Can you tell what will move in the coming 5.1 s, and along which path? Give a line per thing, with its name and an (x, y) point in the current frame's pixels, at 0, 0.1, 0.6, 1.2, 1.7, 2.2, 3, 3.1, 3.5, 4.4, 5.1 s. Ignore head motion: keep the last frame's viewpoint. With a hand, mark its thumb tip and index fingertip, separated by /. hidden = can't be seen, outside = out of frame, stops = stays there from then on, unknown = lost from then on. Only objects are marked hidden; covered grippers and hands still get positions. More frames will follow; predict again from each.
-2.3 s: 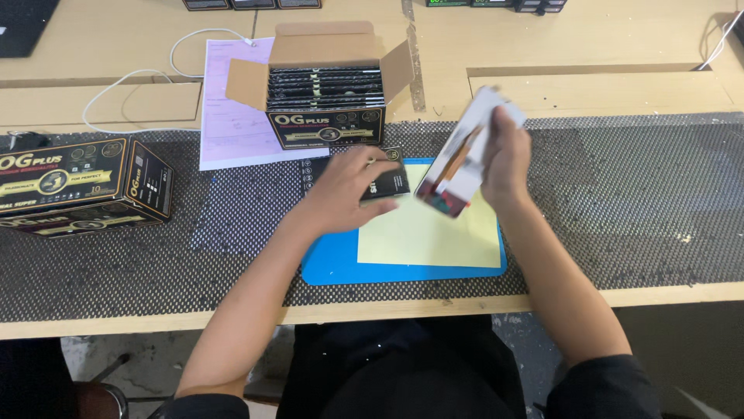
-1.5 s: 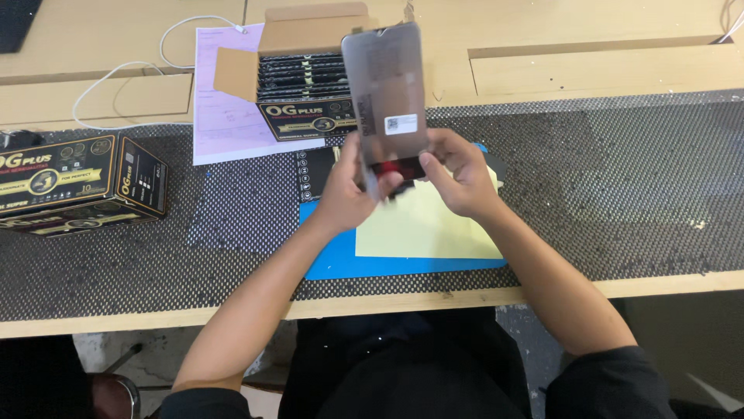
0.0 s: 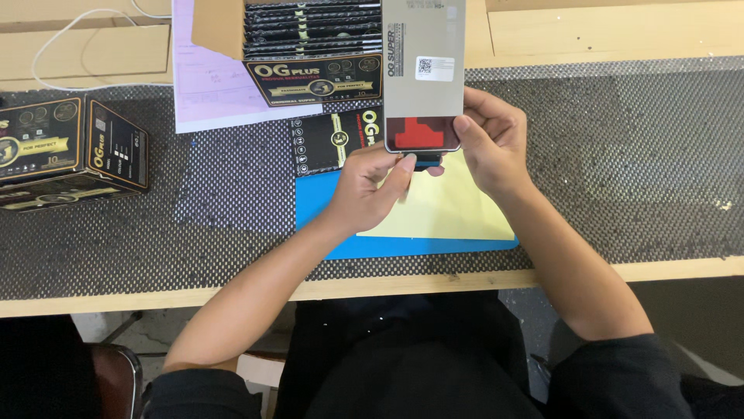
phone display panel with orange flex cable and protective film: (423, 64) (420, 66) (413, 62) (422, 55) (415, 60) (475, 36) (474, 40) (463, 46) (430, 60) (398, 115) (355, 156)
left hand: (411, 174)/(433, 174) (415, 173)/(434, 175) (430, 165)/(430, 155) (394, 155)/(431, 150) (432, 170)/(429, 149) (426, 167)/(443, 160) (446, 228)/(447, 215) (446, 226)/(445, 216) (433, 226)/(424, 204) (422, 197)/(419, 172) (318, 163)/(342, 141)
right hand: (459, 124)/(447, 96) (452, 126)/(443, 98) (439, 131)/(432, 100) (448, 127)/(441, 95) (439, 133)/(432, 102) (487, 98)/(487, 76) (501, 85)/(490, 69) (490, 94)/(479, 77) (454, 115)/(449, 92) (443, 149)/(415, 139) (388, 208)/(389, 196)

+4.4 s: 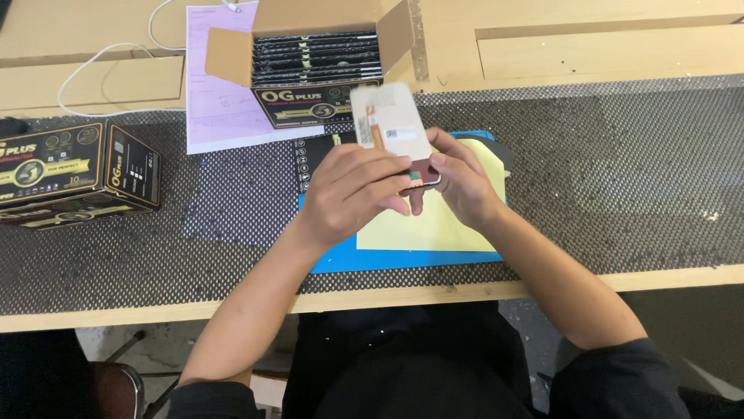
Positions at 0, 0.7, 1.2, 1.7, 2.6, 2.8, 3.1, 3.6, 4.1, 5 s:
phone display panel with orange flex cable and protective film: (393, 134) (353, 171) (355, 144) (438, 123) (346, 73) (354, 66) (364, 71) (373, 74) (366, 74) (389, 71)
left hand: (416, 208)/(412, 185) (319, 176)/(341, 158) (280, 121)/(304, 137) (418, 190)/(414, 166) (379, 147)/(344, 114) (390, 154)/(347, 108) (392, 165)/(353, 115) (394, 167)/(361, 122) (391, 162)/(361, 121) (412, 168)/(377, 119)
right hand: (436, 165)/(410, 156) (385, 221)/(387, 210) (389, 198)/(392, 187) (498, 90)/(501, 90) (461, 198)/(473, 195) (515, 146)/(524, 148) (532, 137)/(539, 136) (529, 138)/(535, 135) (520, 145)/(527, 141) (523, 144)/(530, 142)

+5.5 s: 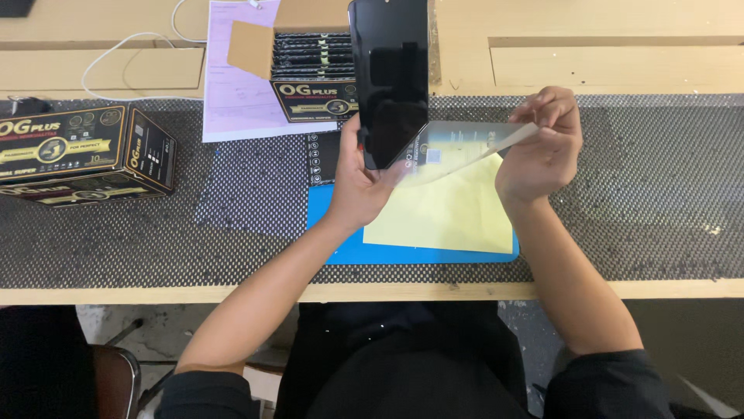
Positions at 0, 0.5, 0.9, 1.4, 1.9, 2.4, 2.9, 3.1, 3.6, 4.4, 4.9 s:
phone display panel with orange flex cable and protective film: (392, 81) (397, 86) (381, 76) (414, 93) (431, 153) (431, 167) (415, 163) (412, 160) (393, 156) (404, 145) (402, 98)
left hand: (408, 171)/(377, 120) (411, 174)/(382, 126) (397, 168)/(368, 115) (392, 160)/(388, 121) (395, 178)/(411, 149) (375, 158)/(398, 158) (359, 143)/(376, 155) (358, 136)/(373, 151) (334, 127)/(353, 137) (353, 135)/(370, 144) (365, 141)/(362, 119)
right hand: (546, 139)/(550, 138) (526, 155)/(529, 153) (399, 266)/(405, 256) (491, 139)/(493, 146) (499, 113)/(496, 117) (503, 120)/(505, 126) (500, 128)/(499, 129) (499, 131)/(499, 134) (483, 157)/(490, 153) (490, 138)/(493, 139) (491, 123)/(496, 130)

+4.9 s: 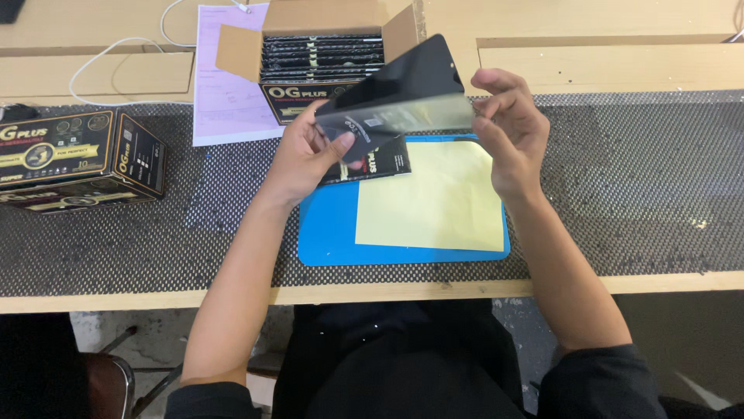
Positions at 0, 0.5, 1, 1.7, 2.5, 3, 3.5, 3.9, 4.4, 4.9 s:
phone display panel with orange flex cable and protective film: (391, 99) (396, 83) (396, 97) (403, 105) (439, 127) (426, 137) (419, 93) (419, 94) (411, 100) (416, 94)
left hand: (355, 143)/(352, 121) (364, 167)/(349, 108) (363, 151)/(356, 109) (372, 156)/(364, 119) (391, 176)/(423, 165) (408, 184)/(415, 163) (420, 201)/(417, 192) (405, 184)/(429, 190) (417, 191)/(424, 184) (418, 193)/(421, 183)
right hand: (479, 123)/(484, 129) (499, 105)/(504, 113) (494, 117)/(498, 124) (523, 90)/(527, 93) (463, 120)/(432, 115) (432, 146)/(428, 131) (429, 151)/(423, 142) (434, 138)/(426, 134) (423, 146)/(413, 137) (427, 143)/(417, 140)

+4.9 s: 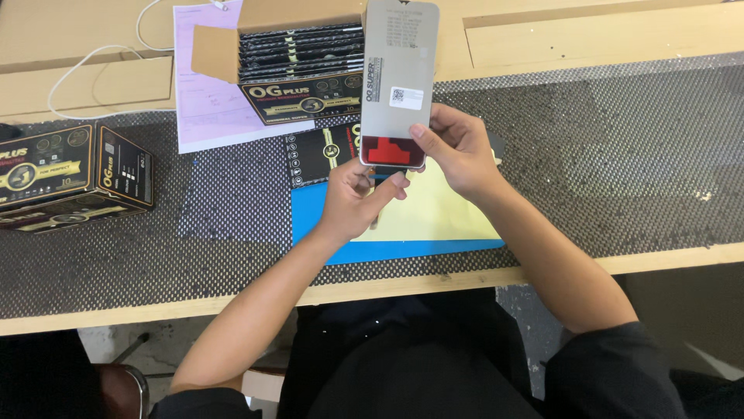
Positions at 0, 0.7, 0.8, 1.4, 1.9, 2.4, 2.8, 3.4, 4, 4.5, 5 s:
phone display panel with orange flex cable and protective film: (398, 84) (458, 48) (469, 42) (425, 65) (419, 72) (403, 104) (386, 165) (386, 178) (387, 143) stops
left hand: (407, 186)/(409, 176) (417, 195)/(418, 156) (421, 201)/(417, 158) (417, 241)/(415, 221) (415, 235)/(408, 214) (399, 179)/(407, 161) (385, 184)/(387, 178) (389, 192)/(389, 183) (346, 145)/(346, 157) (352, 148)/(348, 159) (349, 146)/(343, 165)
right hand: (412, 134)/(403, 132) (472, 88)/(462, 78) (483, 80)/(470, 77) (444, 104)/(430, 106) (438, 108)/(423, 107) (426, 125)/(416, 127) (409, 155)/(403, 196) (396, 182)/(393, 181) (450, 128)/(444, 137) (452, 128)/(445, 137) (444, 134)/(442, 138)

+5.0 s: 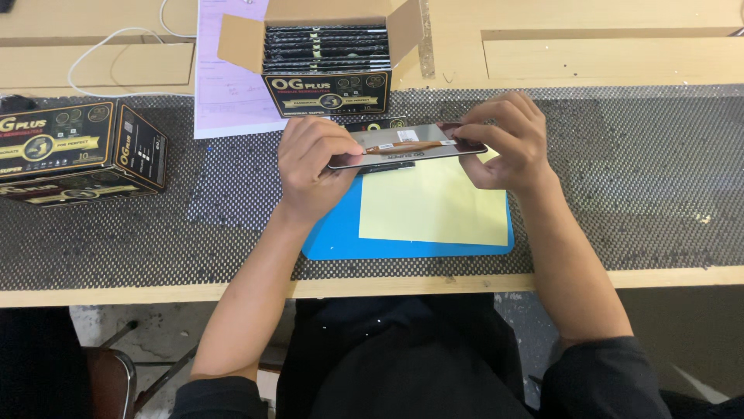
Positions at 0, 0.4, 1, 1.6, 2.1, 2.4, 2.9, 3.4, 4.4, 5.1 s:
phone display panel with orange flex cable and protective film: (406, 145) (396, 170) (406, 184) (405, 180) (403, 179) (412, 177) (432, 140) (434, 130) (426, 155) (417, 187)
left hand: (369, 143)/(362, 162) (400, 176)/(387, 186) (417, 196)/(406, 205) (413, 182)/(403, 184) (371, 173)/(390, 149) (377, 158)/(382, 158) (355, 155)/(367, 158) (375, 168)/(386, 179) (420, 209)/(424, 193) (361, 189)/(362, 166)
right hand: (459, 140)/(458, 143) (425, 156)/(428, 154) (405, 167)/(402, 173) (421, 173)/(411, 185) (417, 175)/(415, 188) (424, 177)/(418, 188) (446, 134)/(455, 136) (486, 112)/(489, 129) (460, 112)/(458, 99) (438, 154)/(436, 127)

